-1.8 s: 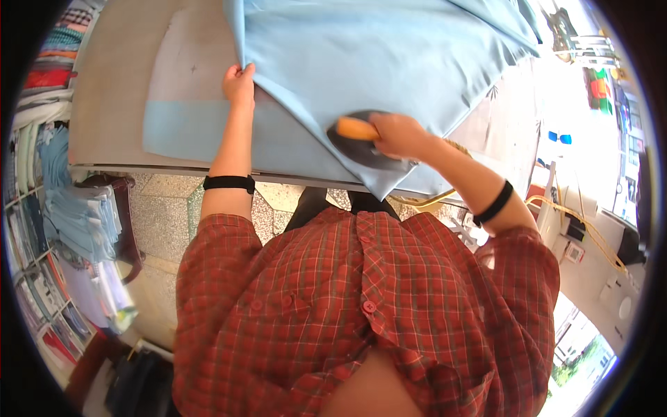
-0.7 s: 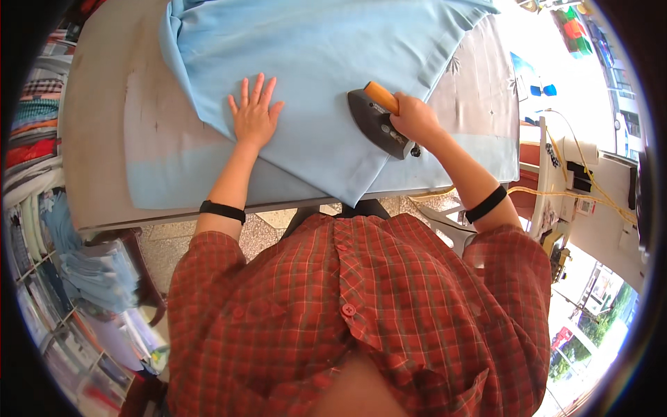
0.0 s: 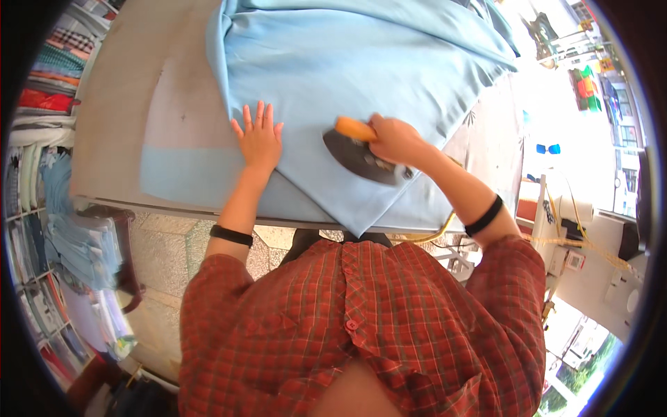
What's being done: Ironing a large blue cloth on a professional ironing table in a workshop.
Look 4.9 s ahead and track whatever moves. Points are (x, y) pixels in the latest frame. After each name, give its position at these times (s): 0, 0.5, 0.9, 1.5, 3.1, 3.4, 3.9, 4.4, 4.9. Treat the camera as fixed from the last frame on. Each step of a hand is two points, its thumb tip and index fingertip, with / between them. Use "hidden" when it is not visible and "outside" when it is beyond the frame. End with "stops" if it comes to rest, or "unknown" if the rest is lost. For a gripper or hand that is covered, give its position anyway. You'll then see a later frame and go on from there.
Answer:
steam iron with orange handle: (365, 150) (405, 92) (444, 124) (344, 211) (412, 196) (278, 198) (424, 152) (425, 155) (495, 144)
large light blue cloth: (354, 94) (354, 94) (354, 94) (347, 103) (321, 116) (315, 107) (324, 114) (326, 105) (328, 104)
left hand: (280, 125)/(271, 106) (272, 129)/(258, 109) (269, 127)/(253, 108) (260, 128)/(249, 138) (168, 193)/(173, 196) (173, 211)/(182, 208) (164, 209)/(168, 215) (116, 222)/(115, 225) (100, 229)/(100, 231)
right hand: (374, 142)/(375, 132) (412, 88)/(413, 86) (450, 118)/(449, 117) (351, 211)/(354, 196) (440, 191)/(443, 175) (292, 198)/(293, 179) (439, 140)/(443, 136) (430, 148)/(435, 143) (501, 145)/(502, 147)

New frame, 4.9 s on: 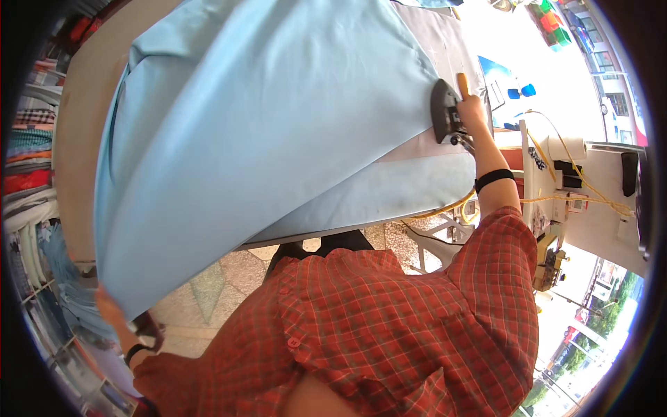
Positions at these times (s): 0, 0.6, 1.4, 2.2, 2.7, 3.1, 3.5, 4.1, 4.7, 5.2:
steam iron with orange handle: (449, 109) (473, 148) (473, 148) (473, 148) (473, 148) (473, 148) (473, 148) (473, 148) (475, 126) (432, 159)
large light blue cloth: (266, 115) (260, 101) (234, 185) hidden (136, 105) (263, 125) (269, 137) (282, 99) (280, 103) (283, 106)
left hand: (100, 280)/(101, 281) (81, 262)/(84, 268) (99, 285)/(103, 290) unknown
right hand: (466, 107)/(468, 109) (446, 111)/(461, 105) (528, 303)/(536, 280) unknown

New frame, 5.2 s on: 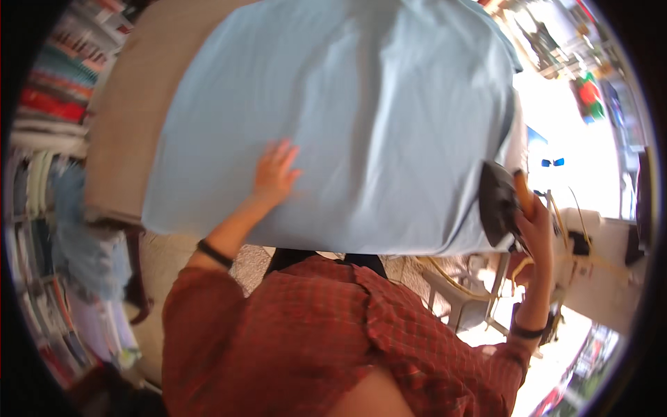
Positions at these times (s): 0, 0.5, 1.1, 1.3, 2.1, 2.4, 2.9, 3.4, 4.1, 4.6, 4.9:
steam iron with orange handle: (504, 202) (328, 164) (470, 160) (421, 187) (442, 192) (485, 197) (496, 192) (519, 167) (242, 160) (265, 61) (305, 38)
large light blue cloth: (339, 125) (339, 125) (339, 125) (339, 125) (367, 127) (387, 133) (371, 124) (371, 124) (371, 124) (322, 94) (317, 86)
left hand: (301, 171)/(300, 149) (270, 175)/(262, 148) (259, 173)/(252, 147) (300, 164)/(293, 139) (408, 193)/(417, 192) (444, 197)/(451, 197) (429, 176)/(448, 155) (377, 173)/(379, 147) (203, 153)/(195, 146) (206, 164)/(202, 167) (201, 166)/(199, 166)
right hand: (518, 210)/(521, 201) (336, 174)/(344, 164) (446, 160)/(451, 157) (398, 188)/(400, 180) (495, 215)/(491, 221) (515, 230)/(515, 235) (459, 200)/(469, 180) (508, 171)/(508, 173) (282, 178)/(282, 165) (298, 56)/(303, 55) (332, 39)/(333, 42)

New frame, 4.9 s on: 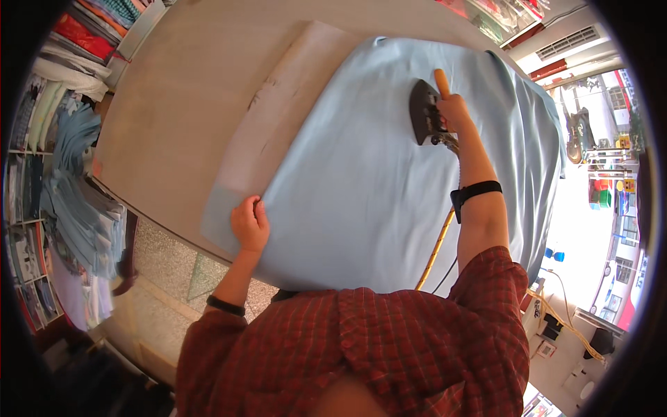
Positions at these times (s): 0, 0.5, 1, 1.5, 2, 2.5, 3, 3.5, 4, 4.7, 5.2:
steam iron with orange handle: (430, 109) (316, 214) (424, 161) (365, 270) (367, 204) (462, 219) (386, 296) (428, 243) (488, 236) (516, 286) (518, 300)
large light blue cloth: (417, 162) (421, 178) (415, 198) (415, 202) (426, 203) (419, 206) (425, 201) (404, 183) (401, 182) (389, 185) (409, 222)
left hand: (262, 201)/(258, 199) (255, 197)/(253, 191) (256, 195)/(253, 189) (255, 192)/(253, 186) (256, 200)/(247, 205) (249, 207)/(243, 209) (237, 201)/(230, 202) (179, 184)/(173, 188) (164, 205)/(160, 198) (164, 218)/(158, 207) (160, 208)/(160, 196)
right hand: (437, 104)/(436, 107) (323, 216)/(317, 202) (437, 157)/(438, 156) (375, 277)/(376, 261) (376, 206)/(381, 195) (471, 223)/(471, 216) (395, 303)/(398, 284) (440, 249)/(448, 240) (501, 240)/(500, 239) (523, 288)/(524, 291) (444, 314)/(451, 315)

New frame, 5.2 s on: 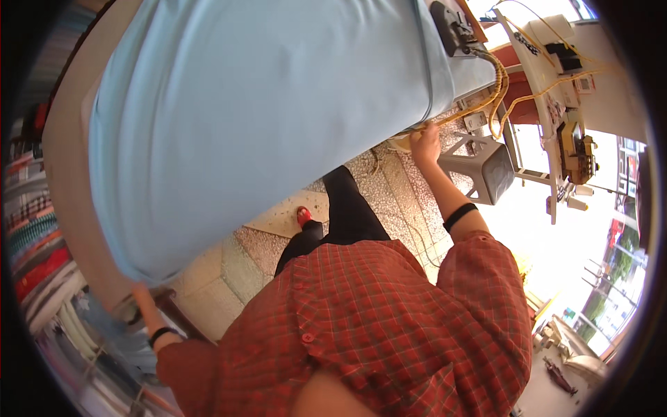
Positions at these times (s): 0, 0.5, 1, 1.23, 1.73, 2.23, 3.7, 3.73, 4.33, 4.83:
large light blue cloth: (255, 99) (260, 103) (256, 106) (261, 126) (264, 138) (282, 131) (267, 70) (269, 81) (276, 80) (276, 84)
left hand: (140, 280)/(136, 274) (153, 281)/(150, 276) (171, 275)/(166, 274) (166, 295)/(165, 288) (149, 319)/(144, 312) (113, 318)/(117, 309) (69, 225)/(72, 218) (73, 219)/(78, 213) (150, 182)/(133, 172) (151, 184)/(134, 171)
right hand: (415, 133)/(425, 127) (409, 130)/(413, 132) (418, 160)/(416, 162) (467, 159)/(451, 152) (451, 209)/(451, 195) (485, 233)/(484, 219) (438, 1)/(435, 0) (425, 4)/(424, 5) (430, 43)/(442, 44) (466, 86)/(476, 90)

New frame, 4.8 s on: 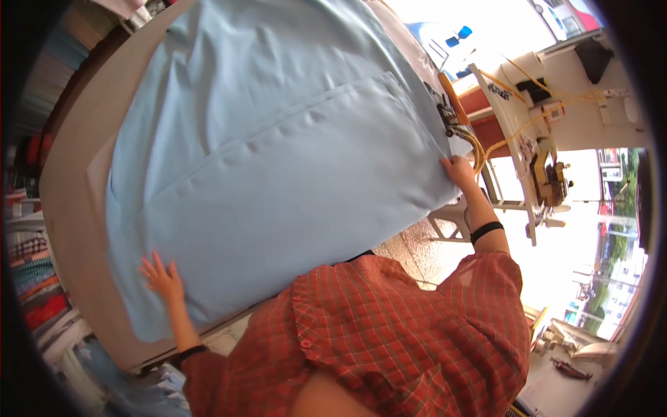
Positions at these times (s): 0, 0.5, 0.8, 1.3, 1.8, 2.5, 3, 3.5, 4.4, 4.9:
steam iron with orange handle: (446, 106) (441, 103) (444, 99) (310, 141) (359, 95) (361, 99) (262, 157) (324, 105) (384, 147) (422, 164)
left hand: (170, 264)/(153, 252) (278, 175)/(271, 148) (287, 160)/(280, 135) (218, 164)/(204, 151) unknown
right hand: (445, 157)/(453, 158) (446, 104)/(461, 98) (447, 95)/(451, 100) (319, 138)/(317, 119) (365, 85)/(368, 85) (369, 88)/(368, 82) (264, 146)/(261, 134) (327, 93)/(330, 88) (390, 155)/(390, 140) (430, 166)/(435, 156)

